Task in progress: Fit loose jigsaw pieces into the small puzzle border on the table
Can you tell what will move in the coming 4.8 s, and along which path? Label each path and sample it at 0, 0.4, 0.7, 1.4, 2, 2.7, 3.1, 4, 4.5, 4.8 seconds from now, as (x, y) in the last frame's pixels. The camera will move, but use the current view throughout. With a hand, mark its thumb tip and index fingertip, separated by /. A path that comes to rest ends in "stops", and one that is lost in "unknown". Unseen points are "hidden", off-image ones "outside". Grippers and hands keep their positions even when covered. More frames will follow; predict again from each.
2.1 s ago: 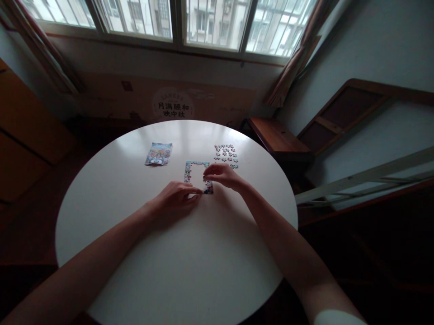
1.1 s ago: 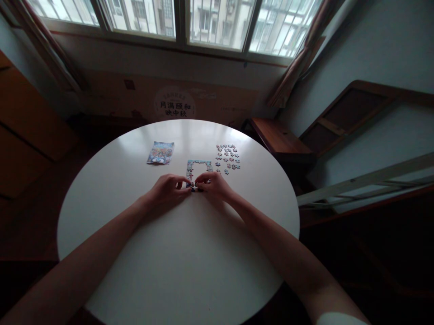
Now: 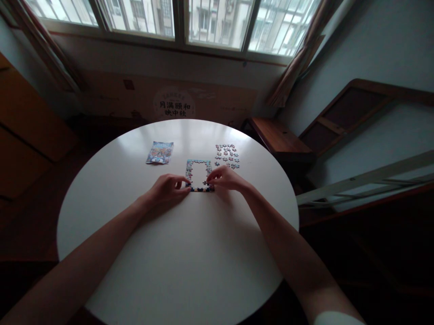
left hand: (189, 188)/(189, 184) (189, 188)/(190, 185) (189, 188)/(189, 185) (189, 188)/(189, 185) (190, 187)/(189, 185) (185, 180)/(176, 188) stops
right hand: (210, 182)/(206, 183) (210, 184)/(205, 185) (209, 184)/(205, 183) (208, 182)/(205, 184) (215, 169)/(213, 171) (252, 163)/(250, 161) stops

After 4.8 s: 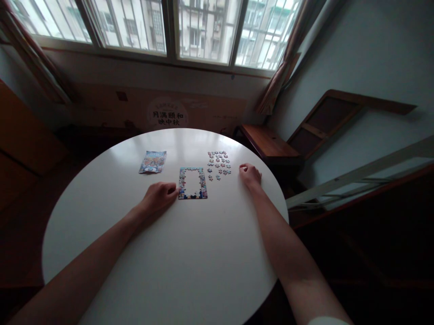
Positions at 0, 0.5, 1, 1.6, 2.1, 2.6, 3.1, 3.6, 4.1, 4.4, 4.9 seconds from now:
right hand: (242, 169)/(240, 168) (242, 169)/(240, 168) (242, 169)/(240, 168) (242, 169)/(240, 168) (242, 169)/(240, 168) (242, 169)/(240, 168) (242, 169)/(240, 168) (241, 169)/(238, 167) (230, 171)/(229, 170) (226, 171)/(225, 170) (219, 172)/(217, 170)

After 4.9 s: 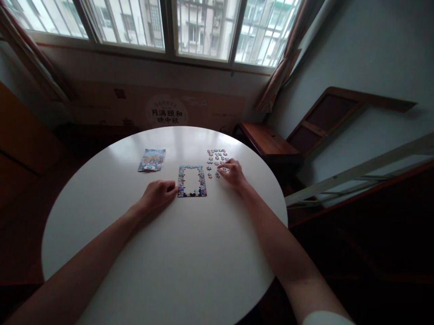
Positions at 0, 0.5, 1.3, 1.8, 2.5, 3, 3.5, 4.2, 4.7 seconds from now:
right hand: (218, 170)/(217, 168) (211, 175)/(210, 174) (209, 175)/(213, 156) (217, 166)/(227, 151) (205, 172)/(209, 155) (206, 160)/(210, 147) (214, 160)/(218, 149) (219, 162)/(228, 151) (225, 160)/(230, 152)

